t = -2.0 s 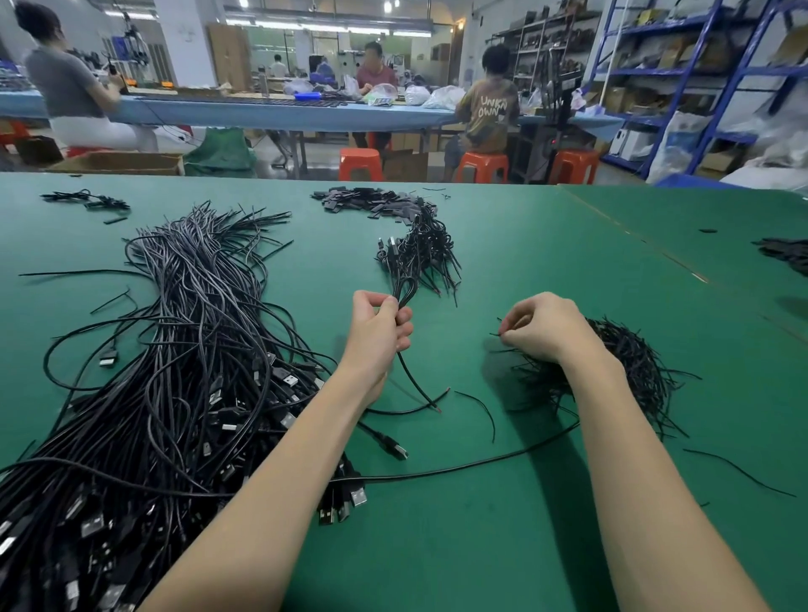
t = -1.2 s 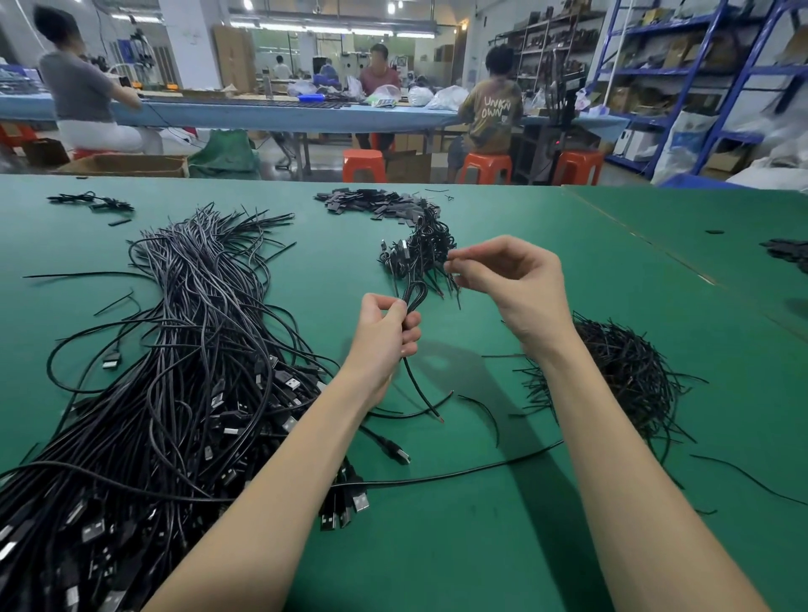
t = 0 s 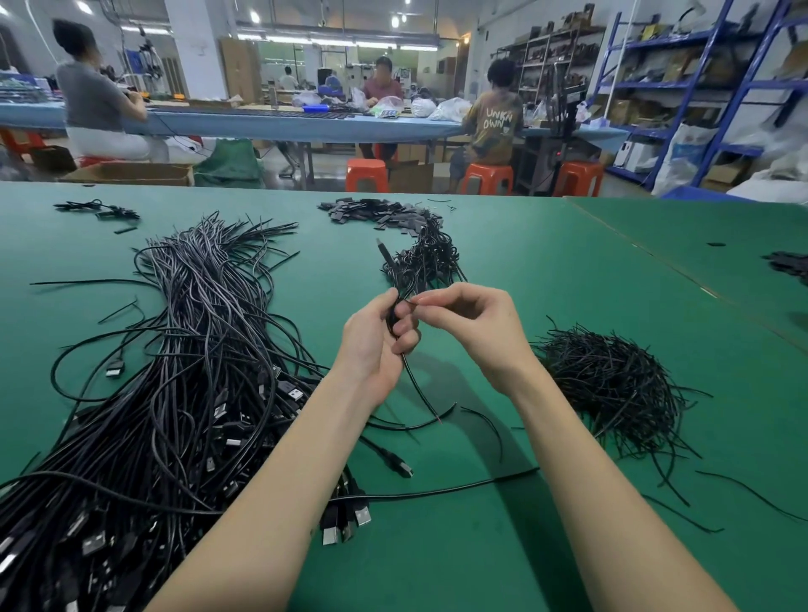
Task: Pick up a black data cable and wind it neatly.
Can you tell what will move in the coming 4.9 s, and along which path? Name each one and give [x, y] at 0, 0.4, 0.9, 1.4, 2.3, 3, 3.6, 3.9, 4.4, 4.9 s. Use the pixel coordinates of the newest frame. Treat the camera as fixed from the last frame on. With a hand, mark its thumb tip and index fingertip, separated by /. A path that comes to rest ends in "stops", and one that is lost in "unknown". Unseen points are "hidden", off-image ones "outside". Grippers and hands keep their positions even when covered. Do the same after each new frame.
black USB data cable: [396, 309] [456, 327] [418, 334] [415, 326] [428, 302] [416, 316] [408, 318] stops
black twist tie: [410, 303] [455, 331] [433, 320] [430, 313] [434, 304] [423, 302] stops
left hand: [397, 295]/[396, 302] [450, 328]/[438, 332] [436, 325]/[429, 328] [431, 321]/[430, 317] [433, 314]/[435, 286] [418, 301]/[419, 288] [410, 295]/[409, 286] [417, 302]/[418, 292] [411, 298]/[409, 287] [414, 303]/[416, 294]
right hand: [420, 313]/[421, 308] [459, 334]/[452, 307] [448, 321]/[439, 314] [440, 317]/[439, 309] [434, 307]/[440, 298] [428, 299]/[431, 302] [429, 313]/[431, 291] [425, 305]/[431, 299] [428, 293]/[429, 290] [421, 305]/[423, 300]

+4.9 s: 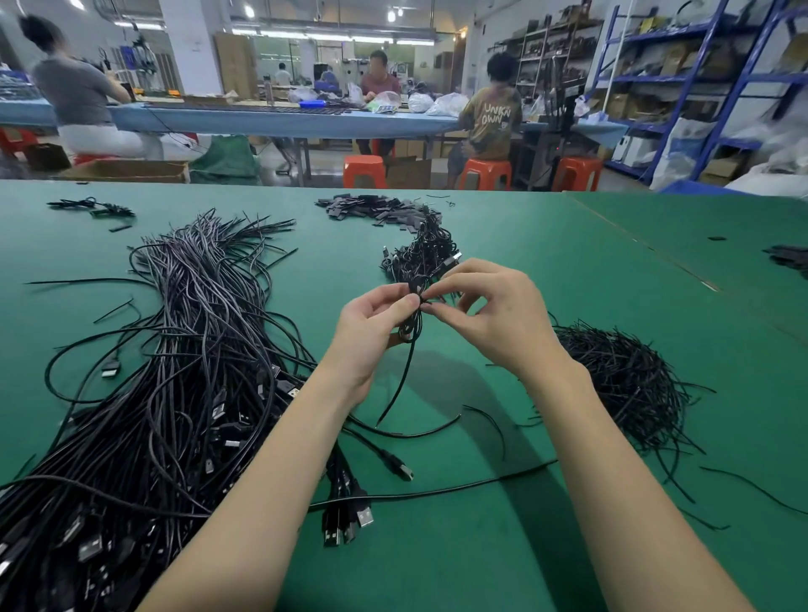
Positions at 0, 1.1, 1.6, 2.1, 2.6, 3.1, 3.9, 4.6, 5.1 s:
black USB data cable: [412, 319] [414, 309] [394, 293] [394, 265] [389, 265] hidden hidden hidden hidden
black twist tie: [422, 302] [420, 291] [395, 297] hidden hidden hidden hidden hidden hidden
black USB data cable: hidden hidden hidden hidden hidden hidden [336, 396] [419, 308] [435, 313]
left hand: [414, 301]/[416, 291] [413, 294]/[413, 281] [392, 293]/[388, 289] [382, 314]/[383, 316] [384, 317]/[387, 319] [378, 320]/[385, 324] [371, 278]/[379, 289] [396, 307]/[410, 290] [432, 310]/[436, 339]
right hand: [421, 302]/[423, 297] [424, 288]/[428, 296] [400, 313]/[409, 304] [403, 275]/[408, 269] [391, 279]/[401, 276] [406, 361]/[398, 362] [325, 384]/[349, 404] [423, 303]/[418, 302] [435, 308]/[424, 305]

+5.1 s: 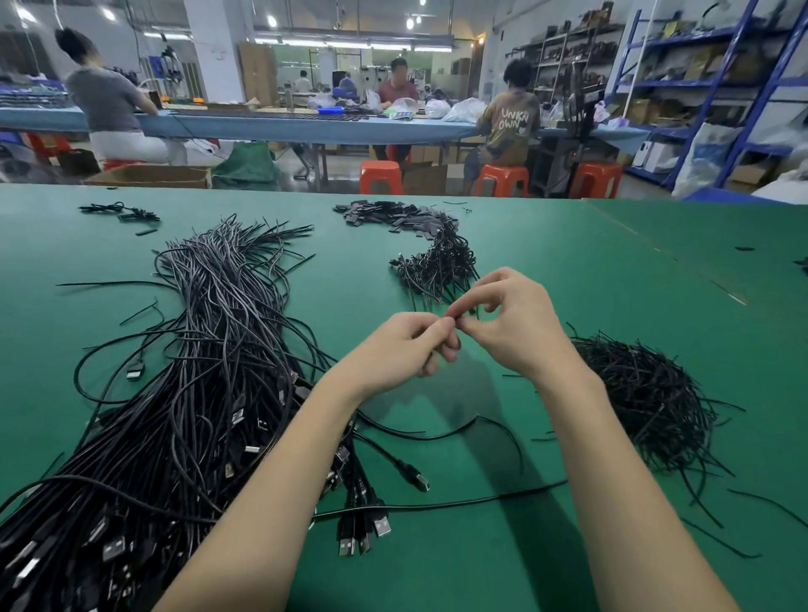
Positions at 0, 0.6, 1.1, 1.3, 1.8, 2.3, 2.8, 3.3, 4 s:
black USB data cable: [453, 323] [410, 336] [443, 341] [443, 339] [451, 336] [409, 319] [461, 326] [403, 298] [450, 319]
left hand: [450, 320]/[454, 349] [386, 282]/[399, 274] [368, 286]/[375, 284] [389, 280]/[405, 278] [452, 300]/[477, 319] [397, 277]/[424, 272] [437, 312]/[448, 344] [387, 268]/[419, 257] [451, 325]/[467, 335]
right hand: [453, 318]/[442, 315] [413, 343]/[415, 346] [491, 354]/[487, 375] [491, 353]/[482, 362] [459, 289]/[454, 282] [460, 360]/[444, 343] [455, 311]/[451, 300] [449, 371]/[442, 354] [491, 310]/[472, 295]

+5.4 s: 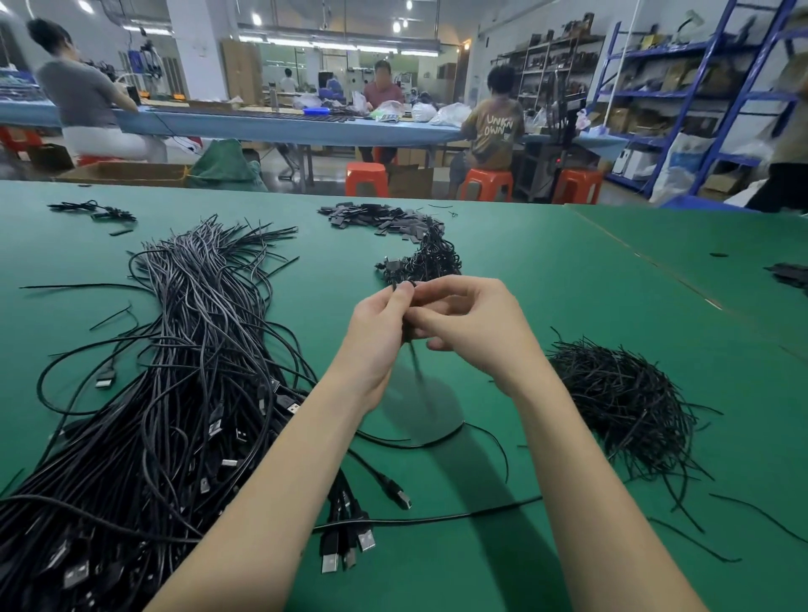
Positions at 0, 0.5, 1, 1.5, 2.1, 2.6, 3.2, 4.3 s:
black USB data cable: [409, 322] [423, 314] [431, 314] [429, 316] [446, 332] [420, 330] [421, 327] [414, 329]
black twist tie: hidden hidden hidden hidden hidden [496, 355] [468, 328] [414, 339]
left hand: [408, 287]/[436, 297] [406, 288]/[421, 304] [421, 299]/[434, 315] [414, 322]/[434, 328] [437, 308]/[438, 319] [417, 325]/[409, 330] [412, 325]/[407, 332] [396, 321]/[398, 334]
right hand: [410, 308]/[409, 300] [442, 278]/[416, 305] [438, 298]/[433, 311] [433, 309]/[421, 318] [445, 288]/[446, 314] [500, 350]/[492, 353] [474, 330]/[472, 335] [425, 343]/[426, 341]

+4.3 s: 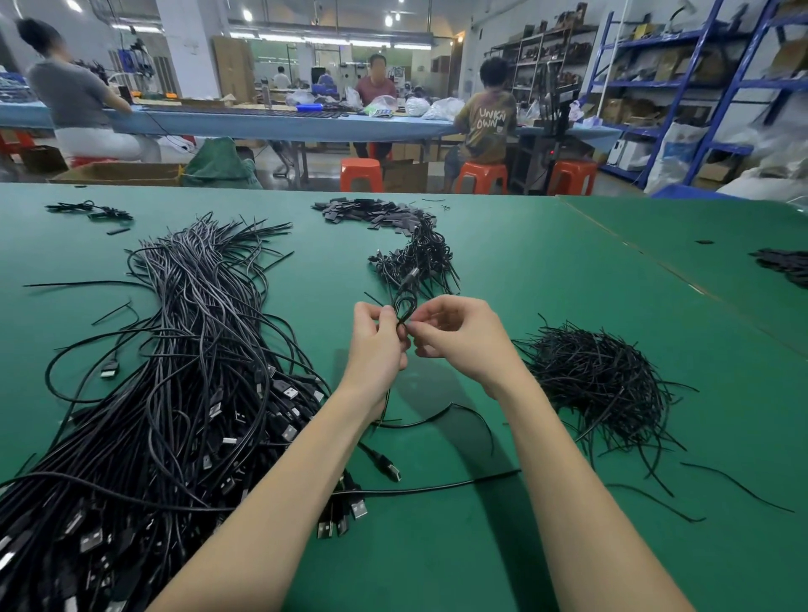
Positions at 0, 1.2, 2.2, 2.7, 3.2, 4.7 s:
black USB data cable: [403, 315] [431, 333] [386, 335] [388, 321] [388, 310] [380, 319]
black twist tie: [403, 324] [435, 331] [401, 319] [398, 303] [394, 290] [394, 308]
left hand: [386, 308]/[388, 321] [424, 330]/[413, 335] [401, 324]/[404, 318] [398, 313]/[398, 305] [391, 292]/[383, 290] [392, 303]/[390, 297]
right hand: [413, 328]/[414, 327] [448, 334]/[440, 310] [409, 318]/[407, 318] [401, 299]/[402, 305] [398, 291]/[397, 295] [398, 314]/[397, 303]

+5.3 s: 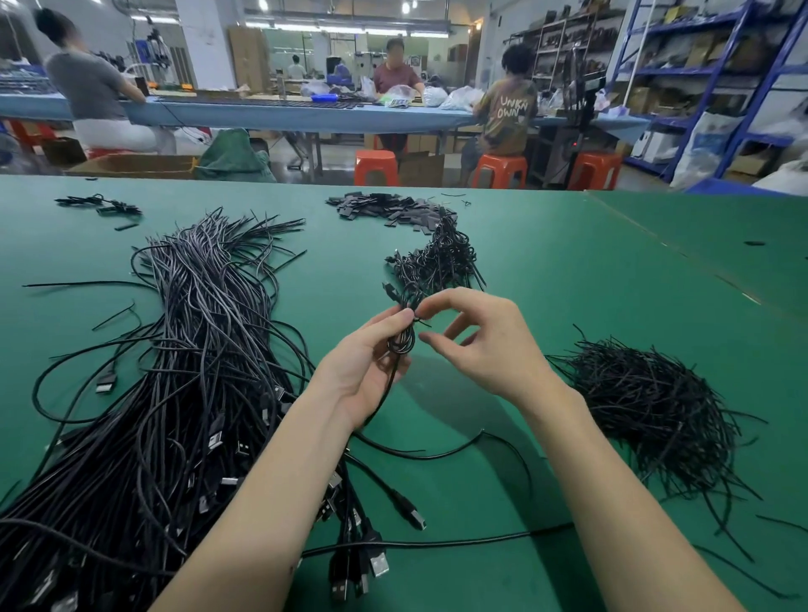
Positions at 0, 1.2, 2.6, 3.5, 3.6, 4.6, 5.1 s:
black USB data cable: [400, 336] [409, 340] [396, 311] hidden hidden hidden hidden
black twist tie: [420, 321] [423, 323] [395, 315] hidden hidden hidden hidden
black USB data cable: hidden hidden hidden hidden hidden [324, 374] [349, 313]
left hand: [415, 318]/[412, 311] [424, 328]/[422, 326] [396, 299]/[405, 302] [376, 305]/[379, 308] [386, 298]/[388, 306] [339, 326]/[342, 336] [361, 317]/[371, 325]
right hand: [421, 334]/[418, 315] [422, 325]/[425, 321] [395, 319]/[403, 313] [405, 292]/[400, 303] [397, 343]/[393, 352] [325, 366]/[321, 379] [399, 289]/[379, 317]

